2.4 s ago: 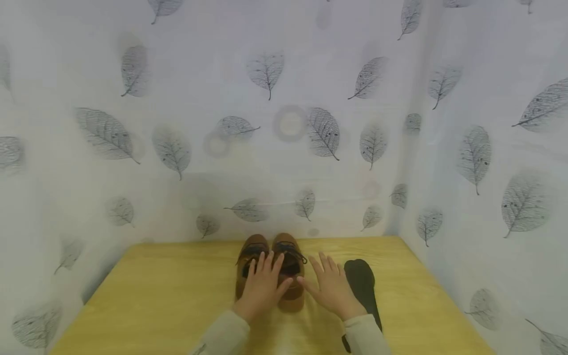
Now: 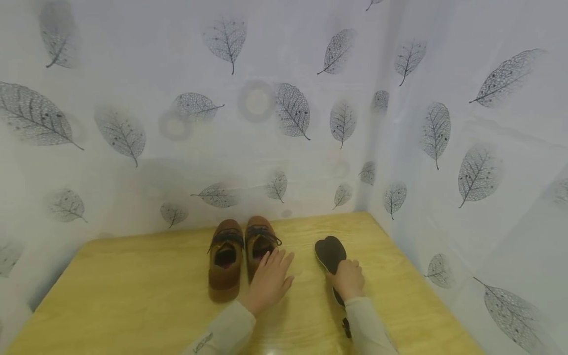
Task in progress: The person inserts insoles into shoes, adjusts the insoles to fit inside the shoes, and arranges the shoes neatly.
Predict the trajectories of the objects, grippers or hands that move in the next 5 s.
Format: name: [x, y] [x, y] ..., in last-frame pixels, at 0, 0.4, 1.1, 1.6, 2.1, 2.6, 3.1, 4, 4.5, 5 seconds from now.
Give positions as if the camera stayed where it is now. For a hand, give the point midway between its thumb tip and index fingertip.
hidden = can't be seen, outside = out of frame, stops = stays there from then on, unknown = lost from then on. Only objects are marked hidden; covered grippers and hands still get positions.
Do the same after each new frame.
black insole: [334, 268] [326, 257] [289, 265] [285, 272] [280, 271] [280, 271] [285, 265] [289, 266] [297, 273] [294, 265]
left hand: [293, 267] [286, 260] [275, 254] [269, 259] [270, 258] [273, 259] [256, 244] [261, 243] [264, 243] [263, 238]
right hand: [336, 275] [326, 265] [289, 265] [285, 273] [277, 270] [279, 268] [288, 263] [293, 267] [296, 275] [292, 269]

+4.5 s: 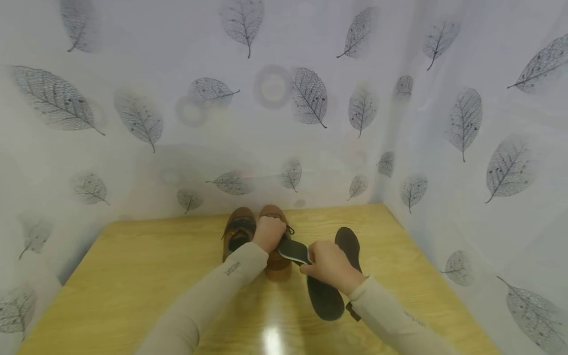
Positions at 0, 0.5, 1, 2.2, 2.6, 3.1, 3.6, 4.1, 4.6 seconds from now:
black insole: [312, 268] [309, 261] [292, 256] [295, 251] [285, 249] [275, 249] [279, 257] [278, 253] [275, 247]
right hand: [309, 266] [305, 261] [289, 248] [282, 242] [280, 237] [274, 233] [268, 238] [271, 244] [271, 238]

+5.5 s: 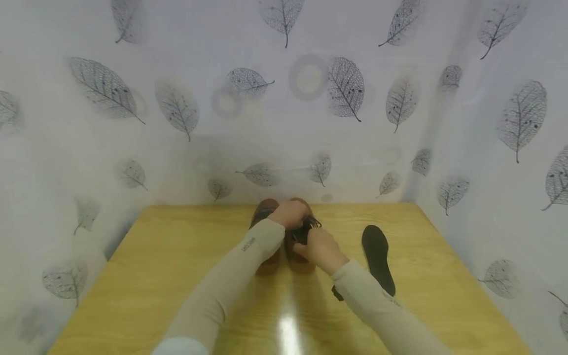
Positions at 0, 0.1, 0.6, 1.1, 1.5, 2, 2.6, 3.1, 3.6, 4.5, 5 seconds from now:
right hand: [301, 247] [301, 244] [298, 237] [298, 241] [301, 238] [302, 237] [303, 235] [301, 235] [300, 238] [303, 233] [302, 231]

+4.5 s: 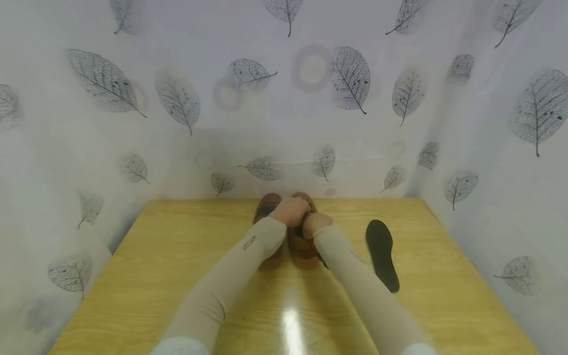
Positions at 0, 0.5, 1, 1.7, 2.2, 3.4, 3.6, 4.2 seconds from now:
black insole: [382, 255] [382, 255] [382, 255] [387, 260] [385, 256] [346, 227] [322, 231] [307, 248]
left hand: [307, 215] [301, 217] [302, 221] [302, 221] [295, 223] [299, 206] [302, 212] [291, 235]
right hand: [307, 229] [305, 226] [321, 220] [384, 254] [379, 254] [344, 224] [318, 232] [297, 245]

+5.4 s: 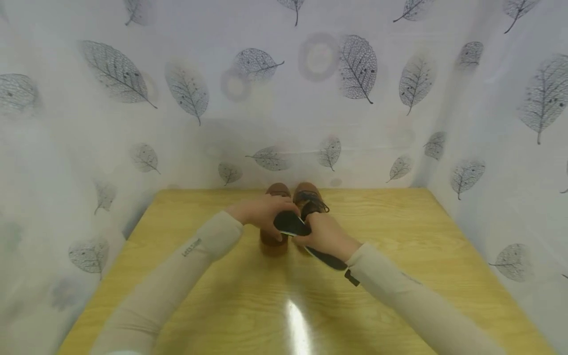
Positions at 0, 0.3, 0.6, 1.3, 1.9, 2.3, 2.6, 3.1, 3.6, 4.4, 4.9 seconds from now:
black insole: [307, 235] [309, 235] [309, 239] [303, 247] [300, 234] [293, 240] [289, 235] [279, 227] [271, 224] [276, 223] [279, 225]
left hand: [290, 228] [287, 226] [287, 227] [290, 224] [271, 207] stops
right hand: [300, 238] [304, 237] [302, 242] [298, 236] [298, 230] [291, 233] [287, 230] [280, 219] [273, 216] [278, 212] [271, 221]

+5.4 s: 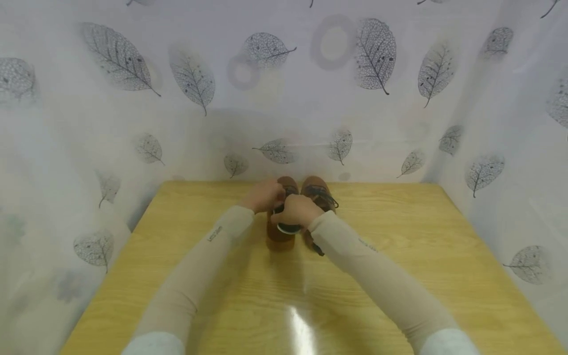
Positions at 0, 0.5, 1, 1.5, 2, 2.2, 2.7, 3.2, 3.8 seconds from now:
left hand: [281, 204] [279, 203] [279, 203] [278, 204] [281, 204] [281, 204] [281, 203] [281, 204] [275, 214]
right hand: [278, 222] [280, 214] [281, 209] [281, 210] [291, 216] [289, 211] [289, 211] [290, 215] [286, 215]

